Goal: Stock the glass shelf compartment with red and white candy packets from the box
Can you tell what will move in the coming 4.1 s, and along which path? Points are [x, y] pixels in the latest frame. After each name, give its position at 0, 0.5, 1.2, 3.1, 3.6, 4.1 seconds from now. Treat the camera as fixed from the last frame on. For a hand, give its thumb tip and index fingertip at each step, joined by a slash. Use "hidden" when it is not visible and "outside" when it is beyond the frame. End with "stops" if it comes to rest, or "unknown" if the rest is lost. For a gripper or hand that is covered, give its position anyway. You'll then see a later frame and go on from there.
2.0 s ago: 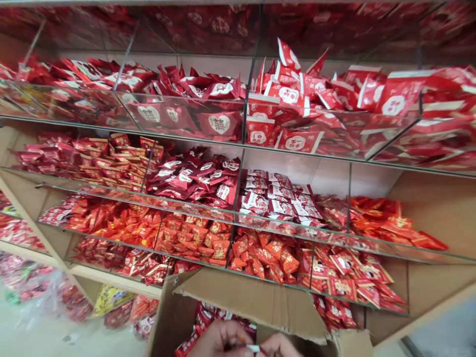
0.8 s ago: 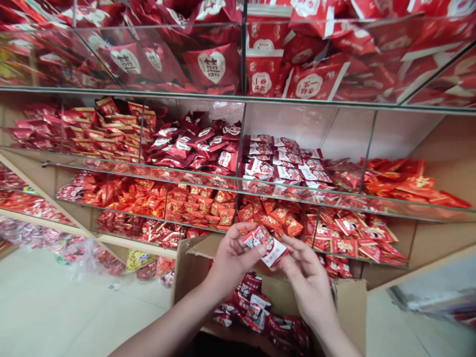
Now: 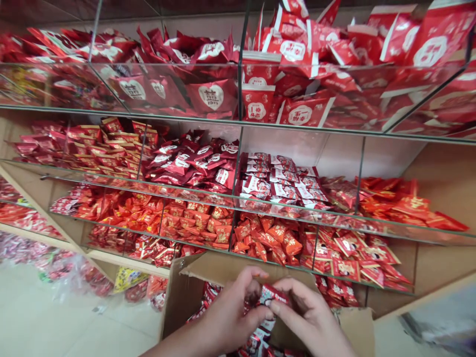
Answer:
red and white candy packet: [271, 300] [305, 251] [259, 182] hidden hidden hidden
red and white candy packet: hidden hidden hidden [263, 292] [270, 259] [268, 267]
left hand: [271, 309]/[266, 279] [257, 251]/[266, 244] [257, 192]/[255, 182] [271, 303]/[267, 279] [261, 255]/[261, 250] [277, 275]/[262, 246]
right hand: [273, 303]/[271, 293] [323, 255]/[325, 250] [265, 180]/[269, 179] [273, 294]/[272, 314] [286, 275]/[278, 264] [278, 274]/[277, 280]

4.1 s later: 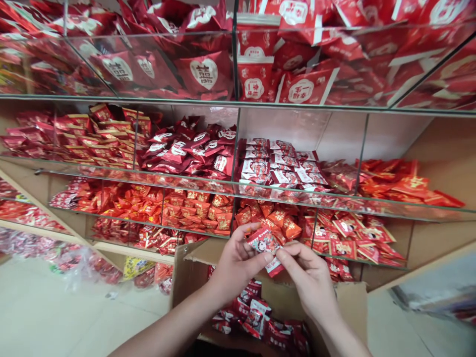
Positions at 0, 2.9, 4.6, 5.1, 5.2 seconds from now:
red and white candy packet: [268, 248] [266, 274] hidden hidden hidden
left hand: [276, 255]/[261, 229] [261, 263]/[252, 275] unknown
right hand: [277, 255]/[277, 260] [274, 269]/[267, 271] [290, 146]/[298, 145] [311, 137]/[306, 139] [312, 137]/[309, 139]

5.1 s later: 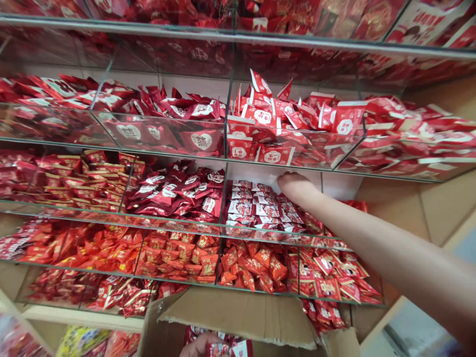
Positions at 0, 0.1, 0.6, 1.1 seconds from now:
red and white candy packet: hidden hidden outside [273, 349]
right hand: [288, 183]/[285, 184] [289, 184]/[287, 185] [296, 271]/[283, 264] [273, 299]/[267, 280]

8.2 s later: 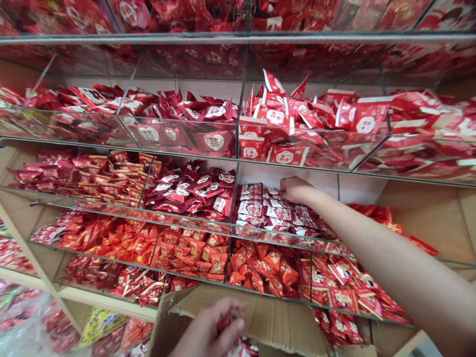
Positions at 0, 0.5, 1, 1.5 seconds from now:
red and white candy packet: [228, 321] [254, 227] hidden hidden
left hand: [243, 321]/[246, 313] [260, 212]/[261, 207] [255, 206]/[256, 200] [253, 206]/[256, 202]
right hand: [282, 196]/[281, 192] [282, 198]/[278, 192] [274, 198]/[276, 192] [270, 197]/[273, 189]

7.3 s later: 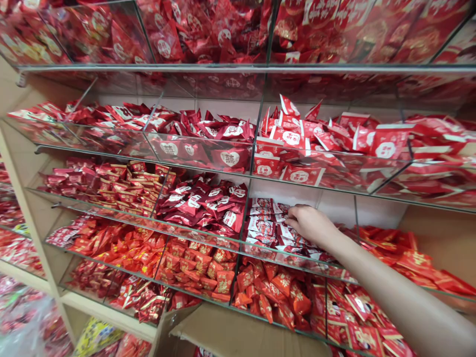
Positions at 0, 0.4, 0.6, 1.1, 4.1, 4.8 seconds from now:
red and white candy packet: hidden hidden [236, 341] [277, 275] hidden hidden
right hand: [288, 218]/[290, 221] [241, 335]/[235, 301] outside/[227, 318] [289, 279]/[294, 260] [323, 218]/[315, 222] [309, 219]/[305, 219]

